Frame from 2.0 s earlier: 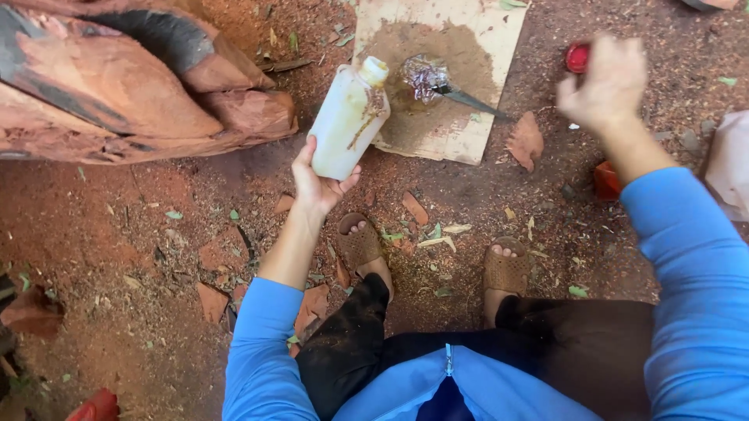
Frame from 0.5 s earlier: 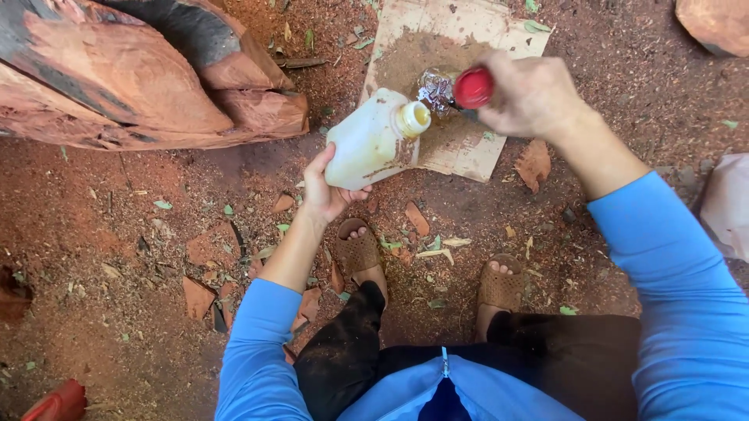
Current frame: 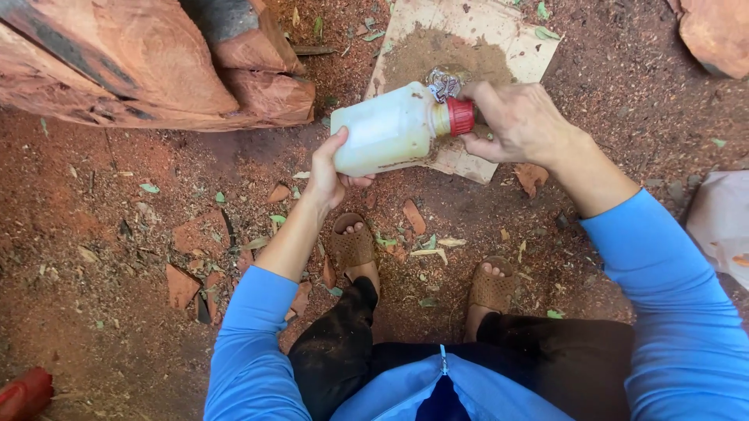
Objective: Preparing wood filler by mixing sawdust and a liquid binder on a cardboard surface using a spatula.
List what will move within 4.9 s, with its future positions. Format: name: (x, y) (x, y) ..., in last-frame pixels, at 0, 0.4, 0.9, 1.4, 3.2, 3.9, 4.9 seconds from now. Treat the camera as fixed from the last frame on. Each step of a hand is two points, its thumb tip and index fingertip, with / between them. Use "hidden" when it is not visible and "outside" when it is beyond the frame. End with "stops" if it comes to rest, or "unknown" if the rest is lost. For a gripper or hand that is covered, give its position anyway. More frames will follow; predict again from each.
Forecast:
translucent white plastic bottle: (386, 130) (407, 141) (421, 160) (350, 176) (452, 184) (473, 184) (654, 367)
red ribbed bottle cap: (461, 116) (481, 140) (501, 161) (396, 151) (663, 134) (518, 184) (713, 411)
left hand: (344, 130)/(362, 133) (359, 124)/(377, 147) (350, 161)/(381, 174) (276, 207)/(304, 198) (358, 208)/(390, 183) (367, 212)/(383, 180) (471, 256)/(484, 222)
right hand: (466, 123)/(470, 94) (485, 152)/(480, 122) (497, 196)/(497, 132) (386, 165)/(389, 150) (656, 127)/(643, 116) (528, 159)/(530, 182) unknown

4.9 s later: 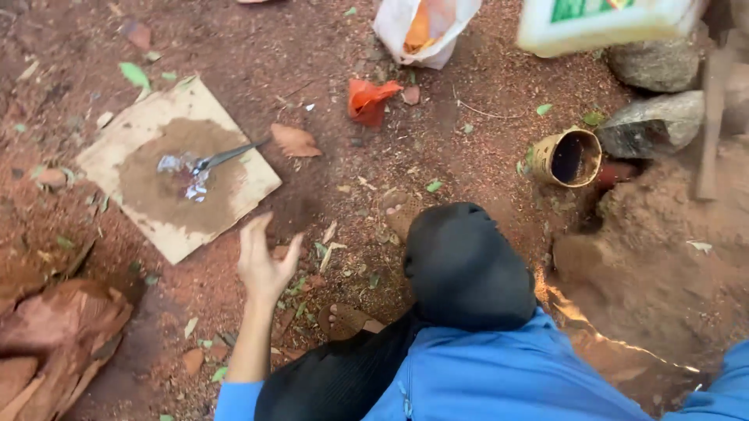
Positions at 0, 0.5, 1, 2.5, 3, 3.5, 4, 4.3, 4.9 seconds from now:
translucent white plastic bottle: (494, 129) (587, 91) (623, 79) stops
red ribbed bottle cap: (521, 104) (622, 72) (706, 57) stops
small orange pigment bag: (370, 101) (370, 101) (370, 101) (370, 101) (327, 128) (279, 199) (246, 202) (248, 197) (250, 193)
left hand: (300, 236)/(270, 215) (295, 294)/(288, 289) (313, 236)/(300, 229) (342, 239)/(332, 233) (333, 230)/(307, 217) (314, 186)/(297, 174) (253, 191)/(265, 174) (246, 203)/(269, 163) (251, 187)/(269, 164)

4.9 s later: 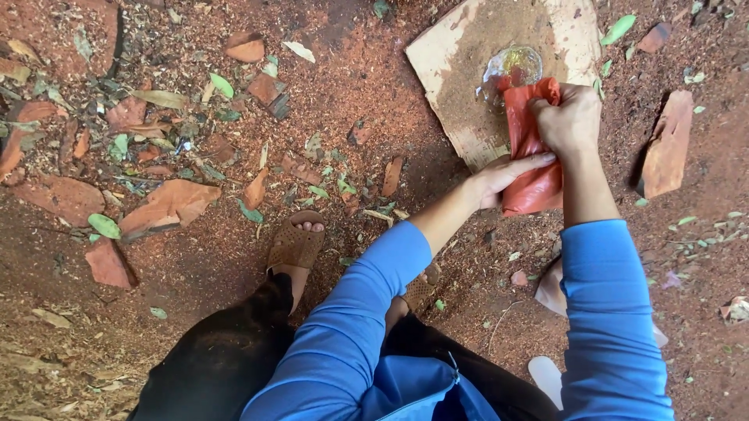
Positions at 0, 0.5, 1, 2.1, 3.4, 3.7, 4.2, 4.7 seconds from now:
small orange pigment bag: (532, 146) (528, 148) (527, 150) (507, 256) (576, 304) (575, 323) hidden hidden
white plastic bag: (551, 289) (551, 289) (551, 289) (551, 289) (607, 326) (584, 349) outside outside
left hand: (553, 164)/(547, 166) (546, 169)/(536, 169) (543, 170)/(534, 169) (601, 274)/(604, 261) (566, 285)/(558, 281) (583, 320)/(574, 316) (604, 419)/(598, 416) (575, 410)/(570, 405)
right hand: (536, 106)/(534, 114) (539, 109)/(537, 117) (540, 109)/(540, 117) (528, 299)/(536, 294) (606, 315)/(599, 316) (579, 324)/(571, 323) (572, 392)/(575, 389) (560, 399)/(572, 399)

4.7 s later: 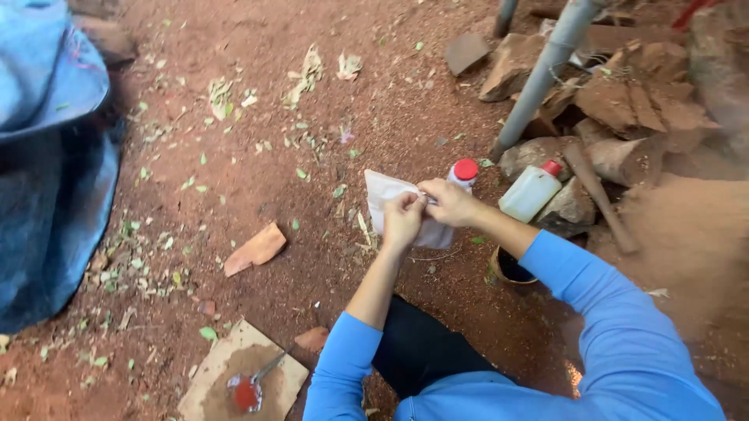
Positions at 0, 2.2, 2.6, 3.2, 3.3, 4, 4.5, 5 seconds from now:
dark metal spatula: (270, 366) (270, 366) (270, 366) (255, 365) (254, 365) (234, 377) (233, 389) (230, 394)
left hand: (424, 197)/(424, 201) (284, 319)/(275, 313) outside (290, 399)/(297, 393) (290, 392)/(295, 386) (275, 394)/(281, 391) stops

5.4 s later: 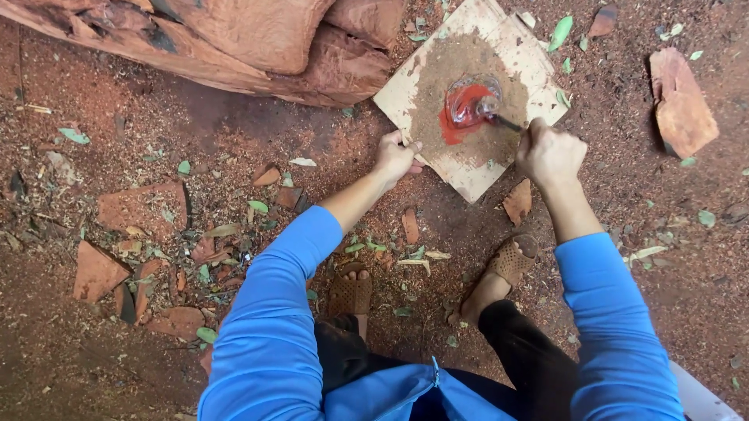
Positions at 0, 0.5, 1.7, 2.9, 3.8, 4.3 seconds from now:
dark metal spatula: (504, 122) (471, 131) (503, 99) (519, 114) (520, 135) (519, 133)
cardboard sheet with sawdust: (470, 98) (471, 97) (474, 93) (490, 89) (493, 100) (492, 106)
left hand: (417, 142)/(412, 140) (417, 141)/(413, 139) (420, 140)/(417, 138) (454, 161)/(450, 162) (461, 173)/(457, 176) (460, 173)/(456, 177)
right hand: (524, 134)/(534, 138) (484, 140)/(494, 141) (516, 110)/(525, 115) (519, 121)/(530, 123) (525, 141)/(536, 140) (526, 134)/(532, 135)

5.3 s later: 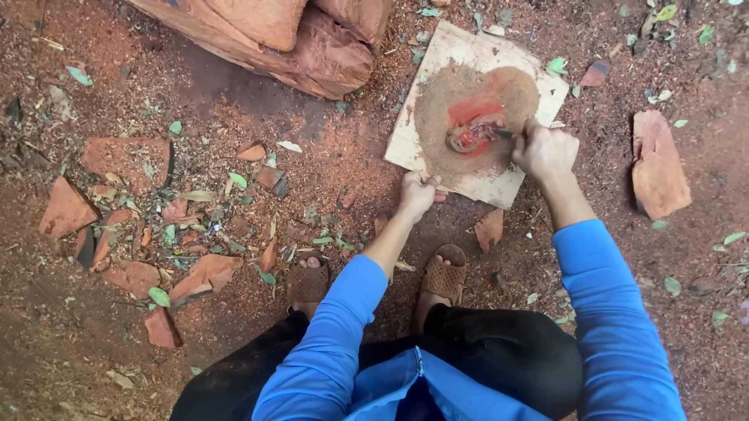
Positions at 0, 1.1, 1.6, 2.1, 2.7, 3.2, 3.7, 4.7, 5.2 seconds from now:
dark metal spatula: (502, 132) (478, 147) (494, 131) (505, 128) (510, 136) (499, 140) (474, 152) (500, 147) (486, 158)
cardboard sheet with sawdust: (476, 113) (477, 114) (483, 117) (479, 117) (482, 115) (488, 112) (486, 106) (492, 109) (495, 115)
left hand: (435, 174)/(433, 180) (439, 175)/(435, 181) (442, 176)/(439, 183) (439, 177)/(437, 185) (439, 174)/(435, 177) (418, 160)/(421, 159) (417, 161)/(422, 164) (419, 164)/(424, 168) (414, 154)/(419, 157)
right hand: (519, 140)/(529, 142) (485, 153)/(497, 159) (498, 136)/(511, 141) (513, 135)/(524, 138) (515, 143)/(525, 146) (504, 148)/(515, 155) (483, 161)/(491, 166) (509, 154)/(517, 158) (497, 163)/(507, 168)

